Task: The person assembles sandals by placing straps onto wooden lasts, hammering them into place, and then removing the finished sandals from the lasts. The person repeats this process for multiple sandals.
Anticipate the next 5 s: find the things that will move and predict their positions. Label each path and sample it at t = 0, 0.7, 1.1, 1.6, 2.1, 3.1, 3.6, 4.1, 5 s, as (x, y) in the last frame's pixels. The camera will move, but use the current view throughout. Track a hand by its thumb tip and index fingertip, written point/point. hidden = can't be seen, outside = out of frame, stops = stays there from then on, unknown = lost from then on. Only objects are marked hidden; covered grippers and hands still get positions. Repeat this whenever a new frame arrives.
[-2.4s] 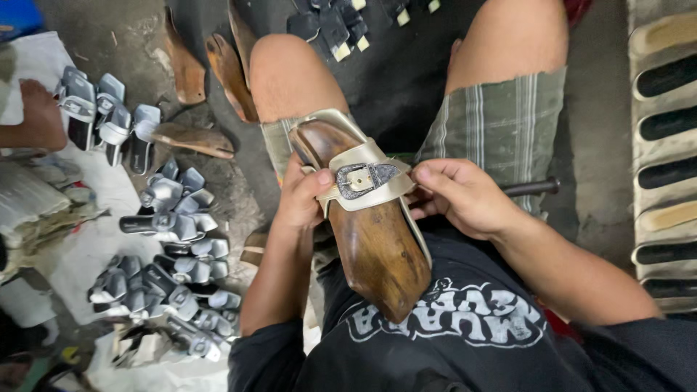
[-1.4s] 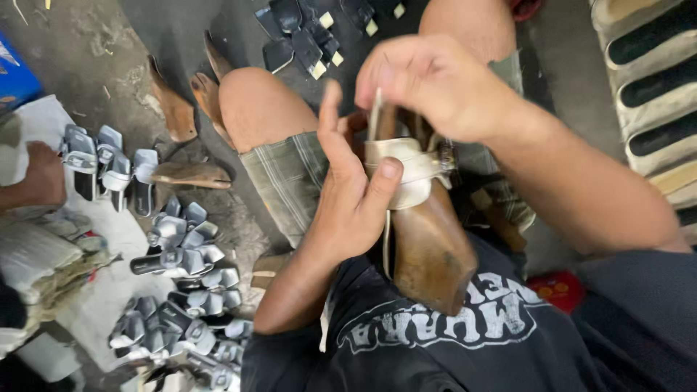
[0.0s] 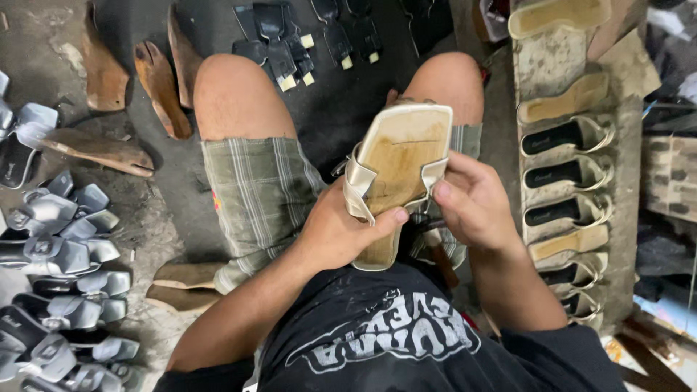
wooden shoe last: (394, 100) hidden hidden hidden hidden hidden hidden hidden (309, 97)
cream buckled sandal: (394, 180) (404, 183) (401, 181) (398, 125) (373, 129) (368, 129) (372, 120) stops
wooden-handled cobbler's hammer: (436, 245) (436, 245) (436, 245) (436, 245) (469, 204) (494, 203) (478, 245) (434, 190) (429, 192)
left hand: (400, 219)/(393, 185) (373, 183)/(378, 138) (406, 188)/(369, 141) (310, 140)/(289, 111) (329, 125)/(297, 102) (315, 122)/(290, 103) (315, 116)/(292, 98) (317, 112)/(296, 93) (310, 125)/(282, 101)
right hand: (440, 183)/(419, 147) (427, 174)/(420, 153) (419, 176)/(416, 154) (437, 178)/(432, 149) (472, 230)/(476, 212) (482, 198)/(464, 197) (457, 240)/(446, 216) (429, 202)/(427, 196) (429, 198)/(430, 195)

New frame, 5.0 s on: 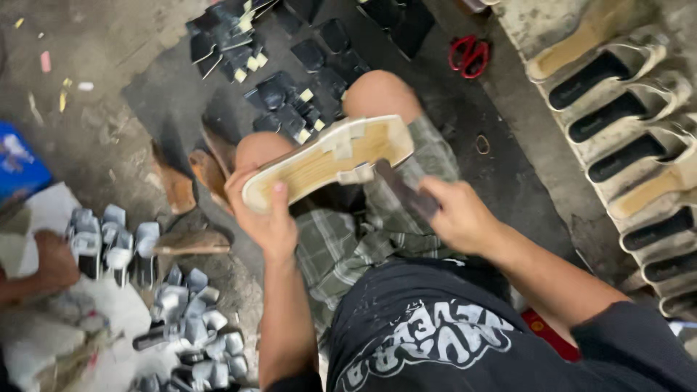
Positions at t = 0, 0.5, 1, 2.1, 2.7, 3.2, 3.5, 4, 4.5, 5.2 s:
wooden shoe last: (272, 166) (277, 175) (281, 184) (307, 146) (307, 144) (306, 148) (307, 149) (309, 151) (303, 144) (302, 141)
cream buckled sandal: (329, 161) (321, 161) (329, 180) (318, 161) (314, 160) (313, 168) (320, 163) (329, 164) (321, 159) (323, 158)
wooden-handled cobbler's hammer: (423, 198) (429, 221) (429, 221) (429, 221) (429, 221) (429, 221) (429, 221) (429, 221) (456, 221) (418, 162)
pink strip: hidden hidden hidden (420, 12) (331, 161) (334, 168) (334, 168) (340, 167) (334, 161) (328, 161)
left hand: (280, 186)/(254, 176) (271, 190)/(242, 181) (285, 200)/(256, 196) (278, 187)/(251, 171) (291, 176)/(252, 172) (291, 180)/(251, 175) (292, 180)/(252, 175) (297, 175)/(258, 170) stops
right hand: (416, 206)/(419, 202) (490, 128)/(491, 124) outside (460, 77)/(460, 68) (385, 150)/(389, 136) (350, 131)/(349, 122) (494, 103)/(499, 102) (530, 223)/(530, 211) (437, 239)/(438, 216) (410, 184)/(407, 175)

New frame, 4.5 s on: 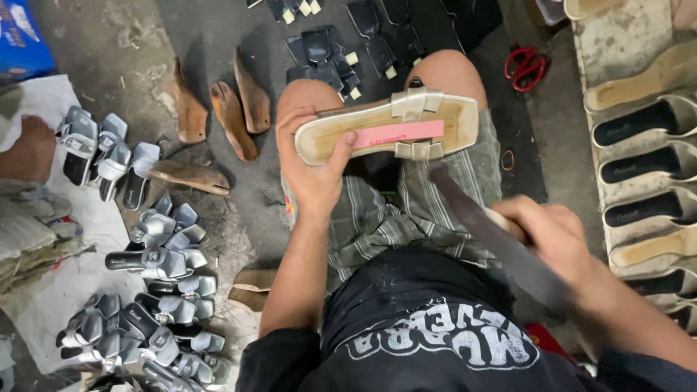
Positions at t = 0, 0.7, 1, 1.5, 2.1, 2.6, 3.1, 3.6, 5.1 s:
wooden shoe last: (354, 110) (354, 107) (354, 108) (401, 145) (389, 183) (401, 246) (417, 255) (417, 255) (407, 200)
cream buckled sandal: (387, 128) (390, 129) (399, 126) (390, 124) (319, 135) (345, 110) (633, 66) (629, 60) (629, 60)
wooden-handled cobbler's hammer: (503, 226) (470, 160) (482, 162) (477, 217) (489, 238) stops
pink strip: (397, 134) (390, 133) (396, 132) (350, 121) hidden hidden hidden hidden hidden
cream-edged sandal sole: (599, 7) (599, 7) (599, 7) (599, 7) (599, 7) (599, 7) (599, 7) (599, 7) (322, 164)
left hand: (350, 135)/(313, 119) (351, 135)/(316, 119) (347, 133)/(314, 119) (339, 137)/(360, 123) (252, 140)/(308, 89) (260, 70)/(362, 47) (464, 205)/(458, 209) (459, 189)/(449, 200) (279, 192)/(328, 154)
right hand: (486, 239)/(492, 217) (467, 178)/(463, 169) (481, 177)/(477, 164) (470, 237)/(506, 182) (405, 248)/(410, 188) (428, 239)/(417, 192) (580, 101)/(586, 90) (556, 91)/(554, 93) (440, 254)/(441, 211)

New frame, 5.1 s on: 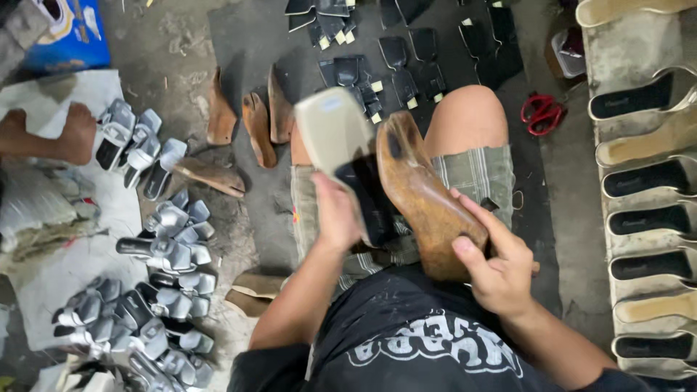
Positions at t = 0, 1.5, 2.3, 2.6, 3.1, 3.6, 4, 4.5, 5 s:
wooden shoe last: (427, 196) (422, 249) (393, 222) (400, 229) (432, 238) (434, 260) (433, 261) (436, 264) (436, 270)
cream-edged sandal sole: (346, 163) (413, 176) (392, 159) (398, 164) (431, 161) (436, 159) (434, 163) (436, 165) (439, 171)
cream strap with buckle: hidden hidden (485, 89) (505, 100) (571, 135) (442, 217) (438, 226) (438, 231) (436, 236)
left hand: (311, 165)/(360, 140) (420, 179)/(418, 154) (395, 149)/(385, 135) (400, 154)/(392, 132) (436, 168)/(438, 139) (423, 212)/(439, 152) (416, 217)/(430, 152) stops
right hand: (457, 239)/(462, 198) (471, 145)/(468, 136) (477, 101)/(487, 92) (515, 114)/(519, 109) (559, 186)/(573, 164) (485, 218)/(470, 183) (505, 207)/(494, 208) (497, 209)/(487, 210) (493, 212)/(490, 214)

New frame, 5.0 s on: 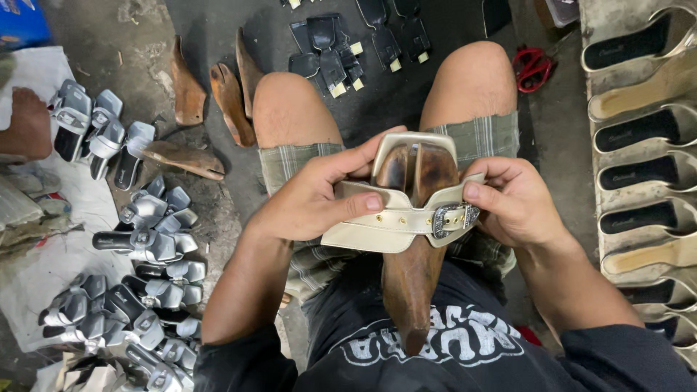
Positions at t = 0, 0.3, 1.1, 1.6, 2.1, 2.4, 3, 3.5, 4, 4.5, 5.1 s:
wooden shoe last: (414, 248) (414, 247) (423, 260) (411, 263) (404, 276) (398, 271) (393, 266) (384, 253) (373, 266) (420, 260) (460, 253)
cream-edged sandal sole: (415, 140) (415, 136) (436, 147) (418, 153) (410, 174) (398, 170) (385, 169) (368, 151) (354, 173) (410, 160) (437, 224)
cream strap with buckle: (412, 220) (411, 218) (423, 227) (415, 232) (414, 252) (407, 244) (400, 238) (385, 220) (372, 233) (424, 231) (463, 204)
left hand: (384, 206)/(397, 132) (379, 200)/(381, 143) (372, 184)/(379, 185) (371, 187)/(363, 186) (372, 239)/(364, 213) (372, 225)/(382, 179) (399, 222)/(405, 181) (368, 198)/(380, 175) (349, 212)/(369, 182) (399, 197)/(381, 126) (415, 213)/(421, 221)
right hand: (471, 189)/(468, 190) (473, 188)/(469, 192) (492, 193)/(473, 183) (474, 197)/(471, 195) (468, 214)/(465, 217) (456, 212)/(455, 214) (440, 197)/(429, 194) (430, 187)/(410, 184) (414, 225)/(397, 225) (429, 169)/(415, 164) (506, 129)/(496, 134)

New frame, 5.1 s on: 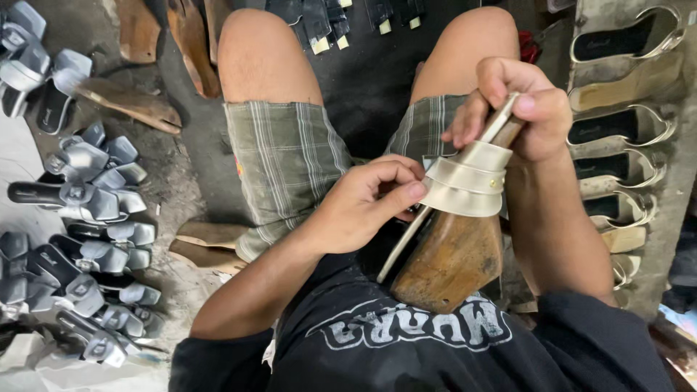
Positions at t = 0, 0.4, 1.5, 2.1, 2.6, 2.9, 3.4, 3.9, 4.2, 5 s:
wooden shoe last: (457, 234) (464, 291) (445, 89) (411, 152) (377, 114) (386, 123) hidden hidden hidden hidden
wooden-handled cobbler's hammer: hidden hidden hidden hidden (451, 204) (463, 203) (482, 167) (475, 204) (488, 167) (547, 164)
cream-edged sandal sole: (436, 201) (474, 236) (436, 178) (482, 142) (389, 87) (399, 95) (397, 90) (396, 97) (399, 91) (399, 105)
cream strap with buckle: (466, 183) (514, 253) (409, 175) (471, 111) (427, 73) (439, 80) (436, 75) (432, 81) (435, 74) (433, 87)
left hand: (416, 188)/(418, 198) (458, 260)/(473, 226) (414, 184)/(414, 123) (417, 196)/(399, 99) (329, 81)/(292, 44) (351, 78)/(321, 51) (344, 76)/(319, 54) (344, 78)/(315, 54) (345, 89)/(318, 66) (343, 96)/(321, 75)
right hand: (523, 105)/(507, 111) (675, 122)/(562, 174) (470, 169)/(454, 145) (529, 138)/(500, 112) (455, 226)/(474, 207) (477, 219)/(478, 201) (487, 187)/(463, 187) (460, 179)/(451, 182) (467, 186)/(464, 179) (546, 160)/(508, 165)

